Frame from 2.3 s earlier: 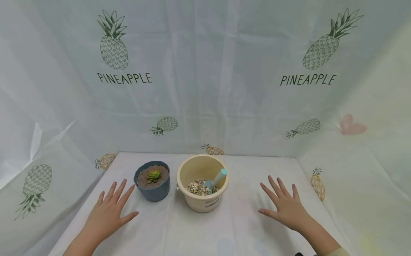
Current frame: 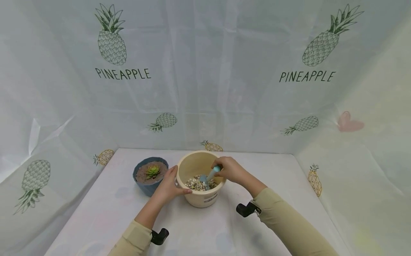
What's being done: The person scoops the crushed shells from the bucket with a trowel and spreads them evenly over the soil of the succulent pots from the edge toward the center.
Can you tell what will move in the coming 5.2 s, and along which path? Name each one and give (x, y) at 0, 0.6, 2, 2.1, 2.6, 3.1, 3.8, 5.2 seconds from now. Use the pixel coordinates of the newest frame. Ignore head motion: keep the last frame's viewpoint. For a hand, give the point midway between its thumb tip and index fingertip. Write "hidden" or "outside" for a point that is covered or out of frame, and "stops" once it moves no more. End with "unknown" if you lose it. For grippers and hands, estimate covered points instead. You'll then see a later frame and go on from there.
light blue trowel: (210, 176) (211, 171) (208, 178) (207, 178) (207, 177) (208, 176) (210, 175) (191, 160)
left hand: (184, 179) (185, 179) (180, 179) (180, 179) (178, 181) (178, 182) (176, 180) (139, 178)
right hand: (213, 175) (217, 168) (216, 172) (216, 172) (218, 171) (220, 168) (226, 167) (211, 152)

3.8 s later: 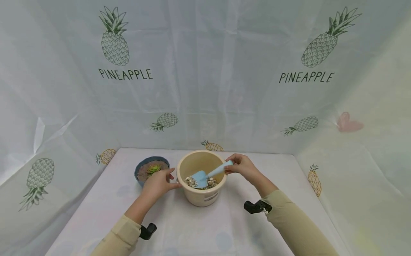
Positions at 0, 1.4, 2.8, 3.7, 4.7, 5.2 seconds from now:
light blue trowel: (210, 174) (192, 159) (161, 163) (155, 162) stops
left hand: (177, 179) (140, 176) (137, 172) (139, 173) (138, 178) (138, 178)
right hand: (226, 167) (211, 152) (175, 155) (164, 155) stops

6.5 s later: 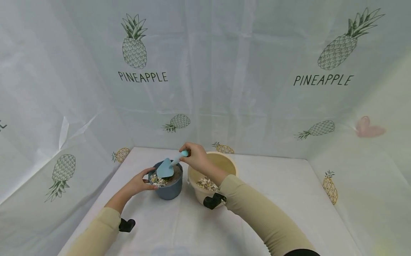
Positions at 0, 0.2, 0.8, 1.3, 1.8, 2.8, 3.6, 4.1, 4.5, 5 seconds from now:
light blue trowel: (172, 164) (171, 165) (187, 162) (210, 157) (220, 168) (219, 173) (217, 179) (219, 179) (221, 178) (222, 177)
left hand: (155, 180) (155, 181) (160, 175) (185, 177) (193, 178) stops
right hand: (178, 157) (179, 158) (199, 156) (224, 153) (232, 164) (225, 174) (226, 178) (231, 172) (235, 171) (238, 167)

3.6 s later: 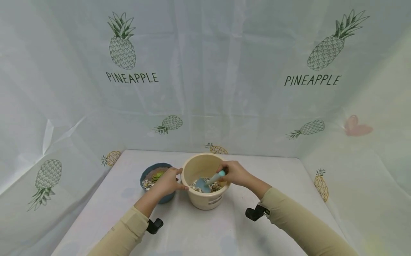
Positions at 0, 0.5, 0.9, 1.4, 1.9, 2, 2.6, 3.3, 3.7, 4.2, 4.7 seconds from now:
light blue trowel: (209, 181) (212, 181) (213, 180) (215, 178) (217, 172) (216, 171) (205, 161) (185, 164) (181, 166) stops
left hand: (185, 181) (185, 181) (185, 181) (185, 180) (185, 180) (184, 179) (168, 173) (148, 179) (148, 179) (146, 180) (142, 181)
right hand: (219, 180) (224, 174) (227, 172) (231, 168) (233, 162) (233, 161) (224, 153) (203, 155) (200, 155) stops

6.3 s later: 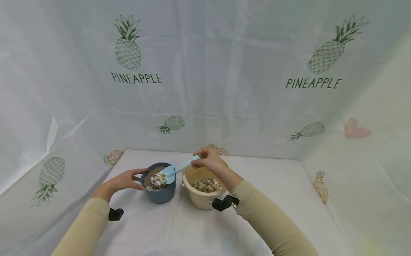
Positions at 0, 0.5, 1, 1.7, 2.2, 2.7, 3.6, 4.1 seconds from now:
light blue trowel: (175, 171) (170, 172) (164, 174) (163, 175) (160, 173) (163, 170) (161, 170) (166, 168)
left hand: (145, 181) (143, 184) (141, 187) (142, 185) (142, 185) (142, 185) (142, 185) (143, 173)
right hand: (192, 160) (183, 163) (175, 165) (173, 166) (170, 164) (173, 161) (172, 162) (179, 161)

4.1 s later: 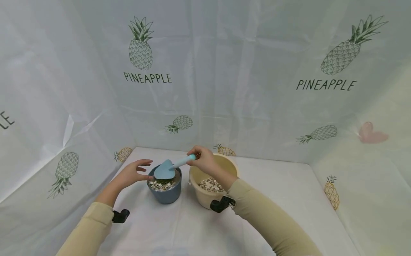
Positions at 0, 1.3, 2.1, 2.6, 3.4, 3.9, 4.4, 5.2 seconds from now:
light blue trowel: (174, 166) (223, 165) (219, 174) (215, 179) (215, 181) (218, 181) (220, 179) (221, 172)
left hand: (151, 171) (196, 182) (196, 182) (196, 182) (196, 181) (196, 182) (196, 182) (193, 181)
right hand: (187, 160) (238, 164) (225, 171) (221, 177) (224, 179) (229, 174) (233, 171) (240, 165)

